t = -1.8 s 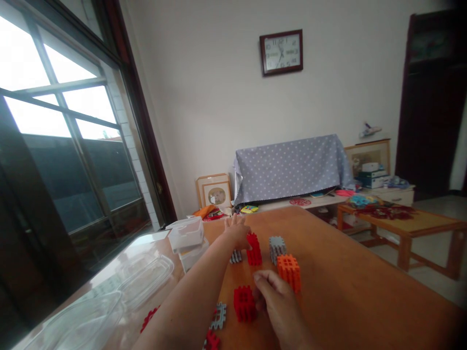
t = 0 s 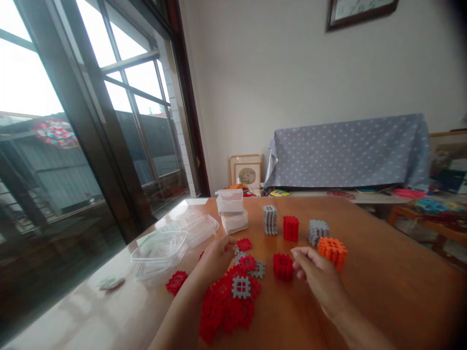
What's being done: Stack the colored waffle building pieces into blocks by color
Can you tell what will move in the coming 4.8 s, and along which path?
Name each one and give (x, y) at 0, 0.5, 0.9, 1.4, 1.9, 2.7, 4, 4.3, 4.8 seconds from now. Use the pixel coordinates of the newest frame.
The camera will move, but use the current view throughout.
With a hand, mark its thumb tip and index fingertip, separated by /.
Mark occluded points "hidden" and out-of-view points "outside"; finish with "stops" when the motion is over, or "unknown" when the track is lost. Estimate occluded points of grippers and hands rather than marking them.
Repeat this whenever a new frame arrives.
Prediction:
red waffle piece: (248, 263) (248, 262) (248, 261) (252, 258) (270, 261) (282, 256) stops
left hand: (233, 248)/(237, 246) (247, 266)/(246, 259) (247, 268)/(245, 261) (248, 259)/(247, 256) (266, 264)/(259, 259) (244, 244)/(242, 248) (241, 255)/(240, 250) (237, 255)/(240, 248) (232, 245)/(236, 243)
right hand: (295, 251)/(291, 256) (273, 278)/(275, 289) (271, 283)/(273, 293) (270, 280)/(268, 278) (276, 275)/(276, 250) (286, 267)/(288, 250) (293, 253)/(290, 251) (298, 249)/(294, 247) (298, 248)/(295, 249)

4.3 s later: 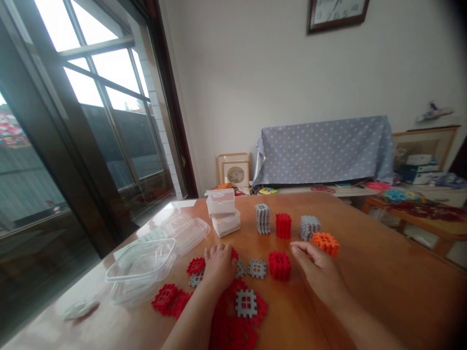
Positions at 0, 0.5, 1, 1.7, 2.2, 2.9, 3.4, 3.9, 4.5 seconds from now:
red waffle piece: (233, 254) (231, 250) (272, 258) (280, 255) (276, 261) (275, 258) (284, 253) (279, 256) (280, 256)
left hand: (232, 260)/(234, 252) (226, 249)/(230, 247) (265, 263)/(273, 262) (263, 261)/(265, 251) (270, 255)/(268, 259) (272, 264)/(263, 264) (270, 270)/(269, 270) (270, 268)/(269, 265) (272, 259)/(276, 263)
right hand: (296, 248)/(291, 247) (297, 248)/(292, 248) (286, 257)/(282, 274) (291, 255)/(294, 251) (286, 258)/(285, 254) (279, 272)/(278, 246) (290, 261)/(289, 247) (290, 262)/(289, 247) (286, 275)/(283, 264)

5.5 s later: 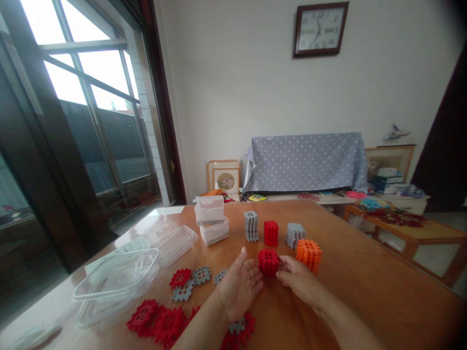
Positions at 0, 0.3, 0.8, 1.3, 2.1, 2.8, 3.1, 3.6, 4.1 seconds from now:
gray waffle piece: (236, 324) (236, 324) (236, 324) (232, 322) (248, 279) (250, 274) (253, 277) (253, 277) (256, 272)
left hand: (244, 251)/(257, 261) (244, 251)/(257, 260) (223, 242)/(236, 247) (214, 248)/(216, 254) (236, 257)/(242, 267) (248, 272)/(253, 270) (249, 275)/(255, 271) (246, 270)/(249, 269) (252, 284)/(251, 262)
right hand: (278, 274)/(271, 263) (277, 272)/(271, 262) (278, 268)/(279, 274) (245, 339)/(235, 305) (250, 291)/(256, 274) (261, 285)/(256, 260) (260, 289)/(257, 263) (259, 289)/(258, 268) (262, 282)/(260, 263)

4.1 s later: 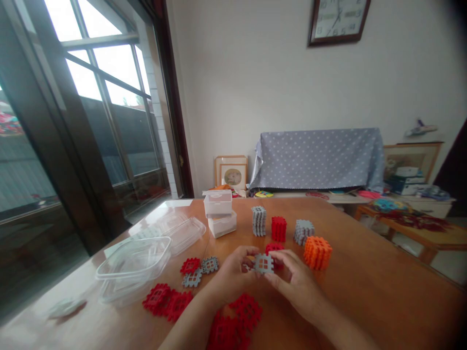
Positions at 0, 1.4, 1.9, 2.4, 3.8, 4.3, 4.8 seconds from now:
gray waffle piece: (264, 263) (257, 206) (257, 208) (258, 208) (258, 209) (257, 211) (256, 213)
left hand: (260, 275)/(259, 254) (256, 212)/(254, 207) (257, 215)/(257, 213) (257, 216)/(259, 208) (261, 239)/(250, 210) unknown

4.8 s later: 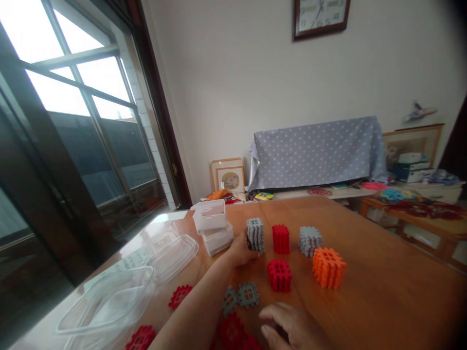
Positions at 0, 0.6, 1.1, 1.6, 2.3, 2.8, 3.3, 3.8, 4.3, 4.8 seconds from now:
gray waffle piece: (255, 223) (240, 238) hidden hidden (233, 249) stops
tall gray waffle stack: (255, 236) (240, 255) hidden hidden (229, 274) stops
gray waffle piece: (248, 295) (248, 295) (248, 295) (248, 295) (248, 295) (248, 295) (248, 300) (238, 297) (230, 274) (239, 284)
left hand: (260, 257)/(252, 232) (244, 280)/(235, 249) unknown
right hand: (270, 333)/(262, 330) (269, 327)/(262, 324) (269, 325)/(263, 325) (269, 325)/(263, 327) outside outside (246, 311)/(251, 306) (246, 309)/(249, 303) (251, 295)/(251, 275) (248, 301)/(250, 266)

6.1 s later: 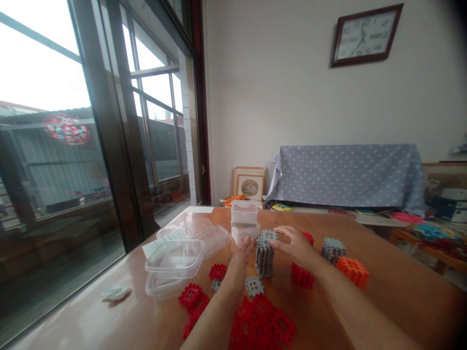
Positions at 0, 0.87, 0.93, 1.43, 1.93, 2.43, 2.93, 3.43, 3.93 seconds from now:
gray waffle piece: (235, 273) (235, 273) (235, 273) (235, 273) (235, 273) (240, 271) (246, 270) (251, 268) (277, 267)
left hand: (240, 241)/(252, 237) (249, 245)/(259, 242) (250, 246)/(260, 242) (250, 245)/(259, 242) (250, 241)/(259, 237) (251, 280)/(251, 273) (255, 288)/(256, 280) (249, 277)/(252, 276) (272, 271)/(262, 269)
right hand: (273, 241)/(274, 231) (281, 252)/(279, 237) (281, 253)/(279, 237) (277, 251)/(273, 240) (275, 245)/(272, 237) (275, 280)/(270, 277) (266, 314)/(265, 308) (269, 298)/(271, 304) (277, 274)/(285, 289)

